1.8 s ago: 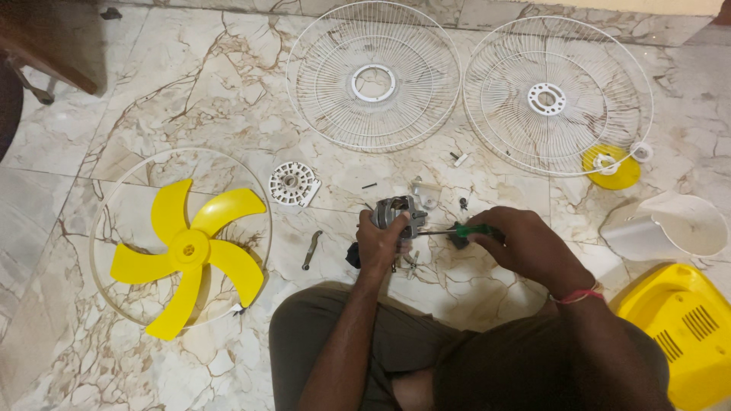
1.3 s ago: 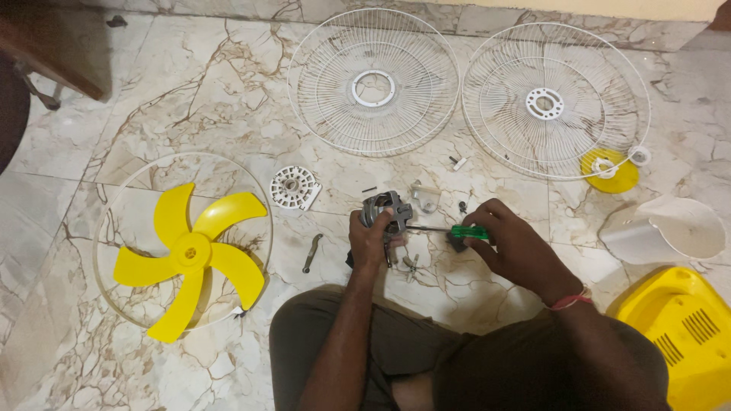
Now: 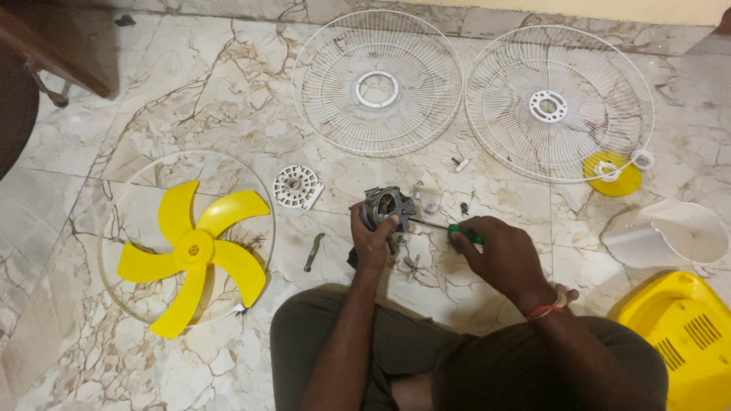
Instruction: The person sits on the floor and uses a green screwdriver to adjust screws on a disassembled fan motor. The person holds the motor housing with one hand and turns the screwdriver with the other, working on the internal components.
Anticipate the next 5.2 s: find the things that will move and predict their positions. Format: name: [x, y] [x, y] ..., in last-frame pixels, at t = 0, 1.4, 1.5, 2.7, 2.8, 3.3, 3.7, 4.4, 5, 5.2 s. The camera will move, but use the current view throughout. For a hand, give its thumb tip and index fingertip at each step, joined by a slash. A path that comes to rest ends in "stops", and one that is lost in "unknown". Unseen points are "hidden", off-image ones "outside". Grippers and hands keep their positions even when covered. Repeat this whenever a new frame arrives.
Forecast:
grey metal fan motor: [387, 210] [306, 206] [301, 208] [343, 204] [350, 205] [367, 206] [378, 218] [366, 213] stops
green-handled screwdriver: [449, 228] [423, 246] [418, 245] stops
small metal screw: hidden hidden hidden hidden hidden [458, 178] [475, 174] [472, 178] [468, 181] [461, 181]
left hand: [393, 219]/[375, 203] [283, 210]/[304, 191] [277, 212]/[298, 195] [302, 200]/[345, 186] [308, 201]/[351, 188] [340, 197]/[367, 191] [368, 201]/[361, 209] [356, 197]/[351, 207] [341, 208]/[367, 189] [342, 208]/[367, 188]
right hand: [454, 238]/[459, 230] [433, 256]/[445, 252] [430, 253]/[442, 247] [465, 185]/[459, 187] [468, 185]/[463, 187] [464, 187]/[460, 190] [482, 178]/[477, 178] [400, 254]/[396, 250] [473, 184]/[469, 184] [469, 183]/[469, 181]

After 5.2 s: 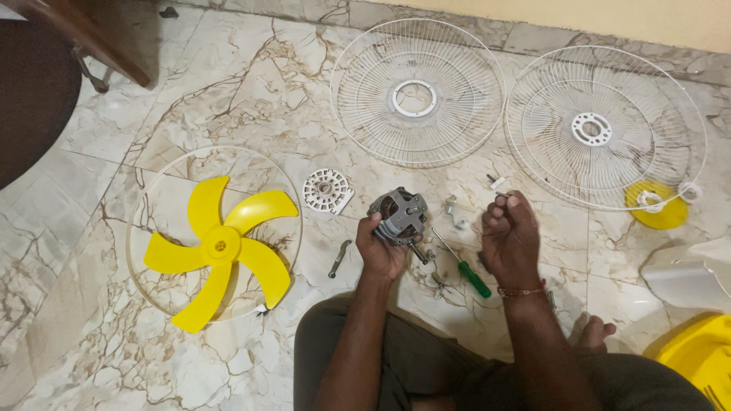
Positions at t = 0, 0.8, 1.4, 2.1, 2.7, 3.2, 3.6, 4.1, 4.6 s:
small metal screw: [501, 195] [415, 245] [414, 243] [416, 238] [414, 241] [420, 237] [413, 237] hidden hidden
left hand: [375, 213]/[401, 194] [385, 221]/[394, 197] [384, 220]/[392, 198] [390, 219]/[388, 205] [396, 219]/[386, 207] [399, 219]/[385, 208] [392, 217]/[382, 207] [383, 215]/[379, 210] [382, 215]/[377, 210]
right hand: [510, 198]/[510, 196] [431, 251]/[434, 245] [421, 248]/[424, 242] [423, 246]/[422, 234] [423, 245]/[424, 236] [427, 237]/[427, 233] [419, 243]/[419, 233] [416, 239]/[413, 230] [425, 234]/[422, 225]

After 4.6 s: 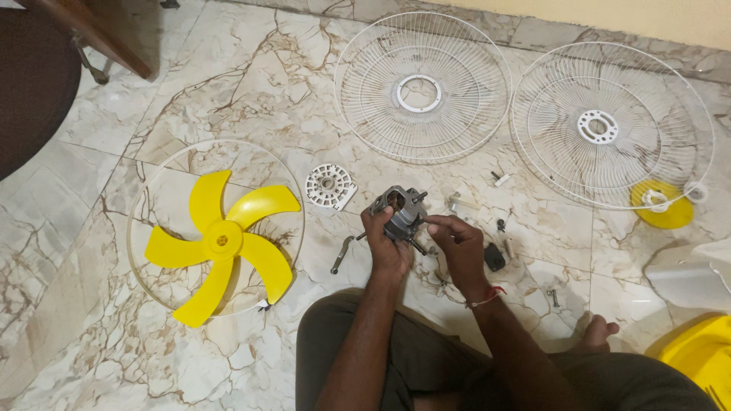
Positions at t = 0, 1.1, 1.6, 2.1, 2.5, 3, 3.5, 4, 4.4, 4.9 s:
grey metal fan motor: [400, 213] [396, 213] [401, 219] [416, 223] [425, 226] stops
green-handled screwdriver: hidden [462, 259] [559, 204] [578, 193] [531, 214] [506, 218] [505, 219] [501, 220] stops
left hand: [386, 210]/[382, 206] [377, 206]/[386, 199] [382, 210]/[395, 201] [397, 211]/[408, 205] [414, 214]/[414, 210] [431, 221]/[417, 211] [432, 221]/[415, 212] [402, 212]/[412, 214] stops
right hand: [429, 230]/[427, 221] [474, 282]/[483, 274] [599, 205]/[622, 190] [622, 197]/[631, 191] [570, 206]/[606, 187] [544, 211]/[571, 192] [540, 210]/[569, 194] [556, 210]/[569, 201] [548, 210]/[554, 194] [549, 213]/[553, 191]

